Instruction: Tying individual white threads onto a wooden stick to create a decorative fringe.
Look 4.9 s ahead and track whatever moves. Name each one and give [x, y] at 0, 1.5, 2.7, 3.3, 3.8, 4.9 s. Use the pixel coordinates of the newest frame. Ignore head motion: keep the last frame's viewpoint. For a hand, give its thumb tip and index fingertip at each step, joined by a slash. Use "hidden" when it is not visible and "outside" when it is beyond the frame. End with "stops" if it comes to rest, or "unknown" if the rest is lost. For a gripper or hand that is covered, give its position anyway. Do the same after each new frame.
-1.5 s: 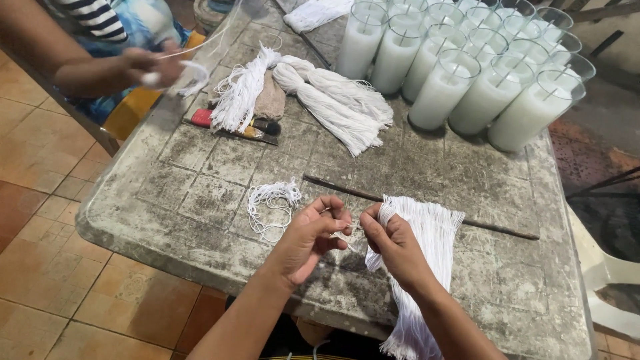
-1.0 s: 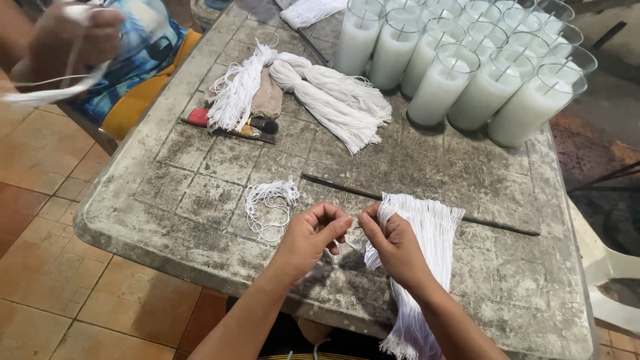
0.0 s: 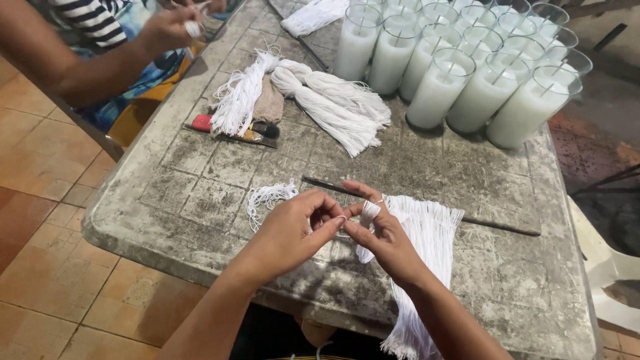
small bundle of white thread loops: [368, 220] [404, 202] [437, 289] [390, 203] [423, 179] [452, 204]
loose tangle of white threads: [269, 201] [293, 195] [276, 203] [265, 193] stops
single white thread: hidden hidden [320, 225] [351, 213] [374, 193] [377, 237]
left hand: [340, 222]/[336, 222] [288, 181]/[288, 190] [274, 171]/[275, 177] [337, 184]/[363, 183] [342, 208]/[349, 224] [361, 283]/[350, 269]
right hand: [342, 225]/[340, 221] [385, 211]/[373, 208] [460, 320]/[465, 324] [349, 226]/[359, 213] [399, 168]/[399, 165] [438, 164]/[439, 166]

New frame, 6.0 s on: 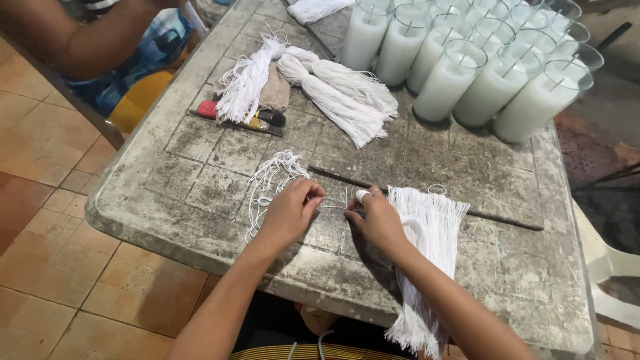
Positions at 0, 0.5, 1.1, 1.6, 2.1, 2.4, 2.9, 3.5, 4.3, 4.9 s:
small bundle of white thread loops: [366, 198] [366, 206] [388, 223] [381, 219] [463, 185] [375, 194] [371, 201] [386, 242] [377, 246] [374, 242]
single white thread: [335, 203] [332, 199] [351, 223] [351, 219] [360, 183] [338, 214] [343, 216] [352, 224] [344, 231] [374, 201]
left hand: [323, 203]/[322, 199] [343, 207]/[345, 207] [359, 229]/[356, 242] [357, 230]/[359, 238] [289, 199]/[296, 204] [335, 212]/[333, 213] [346, 228]/[358, 223] [354, 231]/[369, 199] [361, 207]/[362, 203] [372, 205]/[367, 208]
right hand: [347, 215]/[352, 210] [337, 216]/[339, 216] [355, 235]/[352, 223] [345, 223]/[346, 218] [426, 175]/[435, 178] [349, 222]/[352, 206] [335, 213]/[335, 208] [378, 214]/[374, 209] [362, 217]/[365, 212] [374, 209]/[377, 207]

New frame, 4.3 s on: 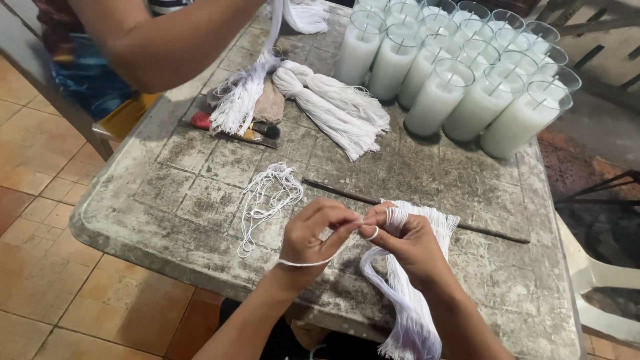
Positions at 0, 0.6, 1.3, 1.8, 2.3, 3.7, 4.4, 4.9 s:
small bundle of white thread loops: [372, 260] [369, 255] [366, 263] [369, 260] [372, 252] [375, 242] [377, 244] [334, 241]
single white thread: [340, 245] [369, 215] [364, 220] [354, 215] [363, 215] hidden hidden hidden
left hand: [358, 222]/[358, 218] [367, 220]/[362, 222] [366, 223]/[363, 220] [342, 202]/[344, 209] [360, 219]/[355, 219] [367, 235]/[369, 229] [342, 257]/[334, 231] [323, 233]/[320, 262]
right hand: [358, 231]/[360, 226] [368, 223]/[372, 221] [368, 214]/[361, 224] [374, 220]/[367, 231] [362, 225]/[361, 223] [397, 214]/[375, 214] [414, 202]/[404, 209] [377, 215]/[363, 218]

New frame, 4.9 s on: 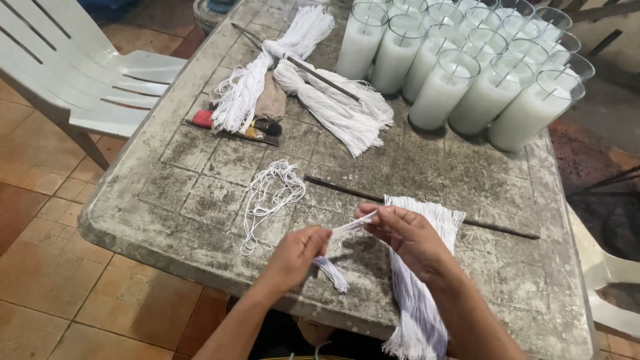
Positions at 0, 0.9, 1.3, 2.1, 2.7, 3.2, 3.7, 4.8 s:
wooden stick with white thread fringe: [426, 213] [426, 213] [414, 214] [414, 209] [409, 206] [403, 203] [402, 205] [377, 201]
small bundle of white thread loops: [335, 236] [316, 228] [300, 228] [299, 224] [342, 203] [360, 205] [374, 248] hidden
loose tangle of white threads: [272, 195] [272, 195] [272, 195] [272, 195] [272, 195] [272, 195] [272, 195] [306, 217]
left hand: [324, 228]/[322, 257] [322, 208]/[320, 206] [304, 188]/[299, 188] [301, 181]/[297, 181] [351, 201]/[351, 199] [369, 206]/[349, 203] [338, 261]/[324, 270] [309, 185]/[309, 188]
right hand: [379, 209]/[365, 213] [397, 211]/[387, 197] [428, 217]/[425, 204] [439, 221]/[437, 208] [429, 217]/[427, 204] [424, 211]/[421, 197] [429, 205]/[427, 195] [318, 219]/[331, 209]

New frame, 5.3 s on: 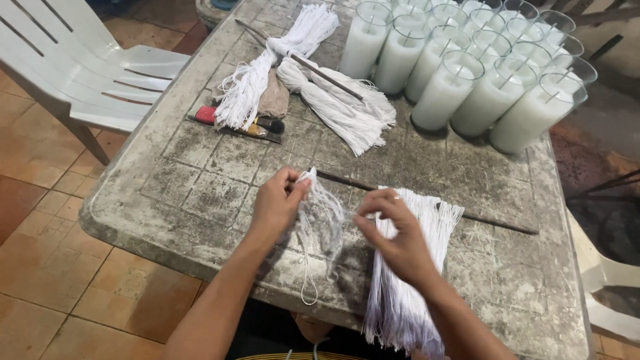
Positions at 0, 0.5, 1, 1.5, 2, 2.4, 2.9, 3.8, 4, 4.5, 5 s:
loose tangle of white threads: [318, 215] [302, 239] [288, 230] [273, 202] stops
single white thread: hidden [353, 316] [393, 170] [397, 175] [401, 180] [395, 214] [351, 243] [338, 242] [337, 243] [306, 257] [339, 246]
left hand: [309, 185]/[305, 189] [286, 188]/[296, 166] [296, 177]/[307, 192] [296, 150]/[296, 119] [328, 204]/[328, 217] [382, 217]/[392, 224] [308, 230]/[306, 236] [306, 240]/[298, 239] [306, 258]/[297, 258] [309, 251]/[303, 249] [321, 256]/[316, 252]
right hand: [355, 223]/[357, 222] [399, 219]/[395, 228] [474, 105]/[481, 122] [348, 166]/[345, 141] [422, 156]/[416, 141] [373, 183]/[361, 176] [425, 191]/[428, 185] [366, 244]/[371, 239] [371, 244]/[374, 239] [314, 263]/[317, 257] [336, 239]/[337, 238]

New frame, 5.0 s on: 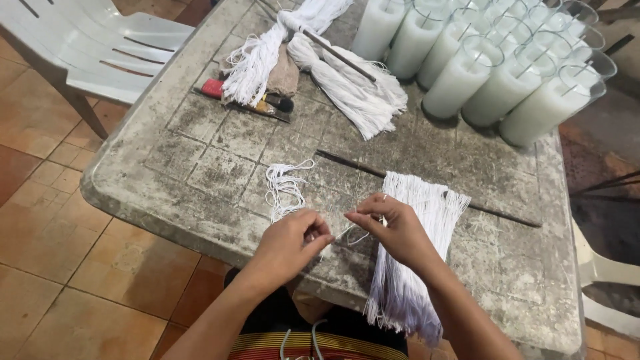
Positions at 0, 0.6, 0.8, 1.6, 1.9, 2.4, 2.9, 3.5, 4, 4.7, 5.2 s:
single white thread: [349, 233] [323, 249] [335, 211] [366, 208] [405, 180] [405, 183] [378, 172] [345, 206] [356, 190] [368, 220] [401, 203]
left hand: [331, 241]/[325, 238] [314, 229]/[310, 228] [318, 217]/[318, 215] [372, 204]/[374, 192] [347, 196]/[360, 202] [314, 206]/[318, 206] [292, 172]/[289, 170] [348, 172]/[344, 174] [369, 213]/[370, 211] [400, 204]/[398, 199] [398, 207]/[394, 205]
right hand: [347, 226]/[348, 224] [328, 249]/[332, 245] [359, 209]/[360, 208] [368, 218]/[379, 209] [463, 161]/[467, 167] [495, 157]/[503, 172] [470, 172]/[470, 181] [360, 207]/[362, 181] [362, 199]/[358, 185] [397, 211]/[398, 203] [397, 208]/[402, 204]

